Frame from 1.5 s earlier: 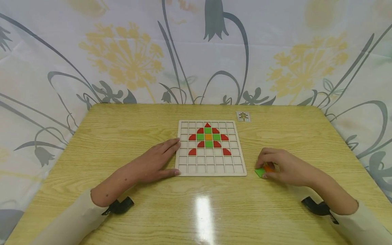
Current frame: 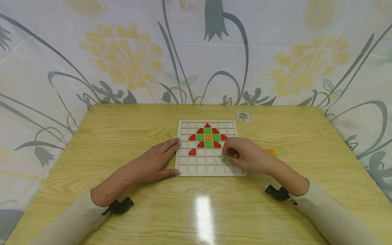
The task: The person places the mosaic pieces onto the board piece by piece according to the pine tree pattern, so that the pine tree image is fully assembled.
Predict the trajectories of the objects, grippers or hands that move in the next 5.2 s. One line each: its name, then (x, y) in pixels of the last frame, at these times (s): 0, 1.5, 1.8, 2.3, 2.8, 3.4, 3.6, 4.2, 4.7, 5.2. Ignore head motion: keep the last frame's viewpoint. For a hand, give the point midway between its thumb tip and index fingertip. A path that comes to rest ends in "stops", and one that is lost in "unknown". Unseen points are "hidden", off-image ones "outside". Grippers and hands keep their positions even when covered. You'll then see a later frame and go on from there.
green square mosaic tile: (225, 159) (200, 152) stops
right hand: (226, 158) (202, 150) (202, 150) (212, 150) (235, 151) (267, 154) (272, 155) (275, 161) (275, 162) (271, 156)

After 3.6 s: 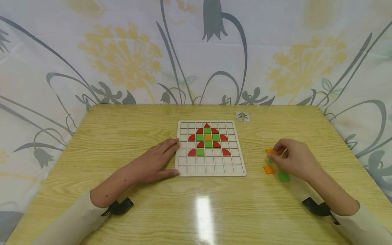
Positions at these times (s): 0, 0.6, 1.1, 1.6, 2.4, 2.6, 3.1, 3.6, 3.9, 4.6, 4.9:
green square mosaic tile: (271, 161) (272, 158) (275, 159) (268, 158) (242, 151) (236, 150) (223, 149) (217, 152) stops
right hand: (271, 155) (275, 160) (275, 162) (271, 156) (246, 150) (240, 149) (226, 148) (220, 148) (220, 148) (220, 150) (230, 148)

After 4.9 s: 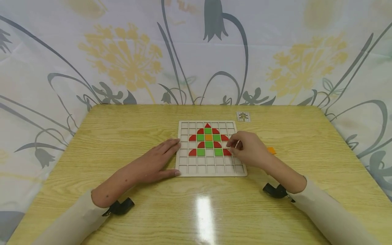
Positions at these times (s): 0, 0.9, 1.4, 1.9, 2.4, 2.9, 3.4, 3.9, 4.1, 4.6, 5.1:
orange square mosaic tile: (271, 150) (271, 150) (272, 151) (268, 152) (257, 150) (241, 148) (227, 149) (215, 149) (211, 150) stops
right hand: (231, 149) (267, 149) (270, 154) (269, 152) (259, 148) (243, 147) (229, 147) (216, 147) (212, 148) stops

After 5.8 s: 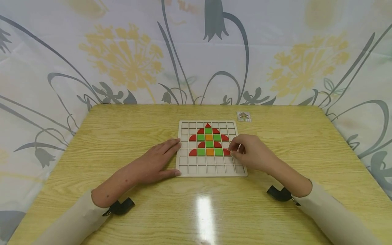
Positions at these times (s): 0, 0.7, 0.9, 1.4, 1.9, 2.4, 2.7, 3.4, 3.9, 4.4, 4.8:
green square mosaic tile: (285, 178) (285, 178) (285, 178) (285, 178) (284, 175) (278, 173) (265, 165) (227, 160) (214, 158) (210, 160) (210, 160)
right hand: (233, 152) (259, 160) (266, 164) (281, 173) (282, 177) (279, 172) (264, 163) (230, 158) (218, 157) (213, 158) (213, 160)

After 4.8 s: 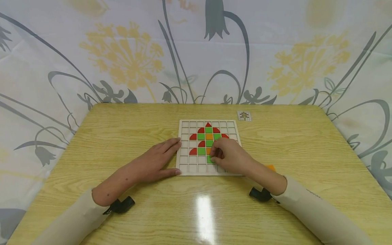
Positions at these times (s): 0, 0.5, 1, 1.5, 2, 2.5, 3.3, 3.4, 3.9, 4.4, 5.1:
orange square mosaic tile: (271, 167) hidden hidden hidden (269, 171) (262, 170) (234, 164) (230, 165) (218, 165) (211, 167) (212, 168)
right hand: (213, 159) (227, 159) (252, 161) (264, 165) (268, 173) (264, 168) (237, 163) (234, 164) (221, 164) (213, 166) (214, 167)

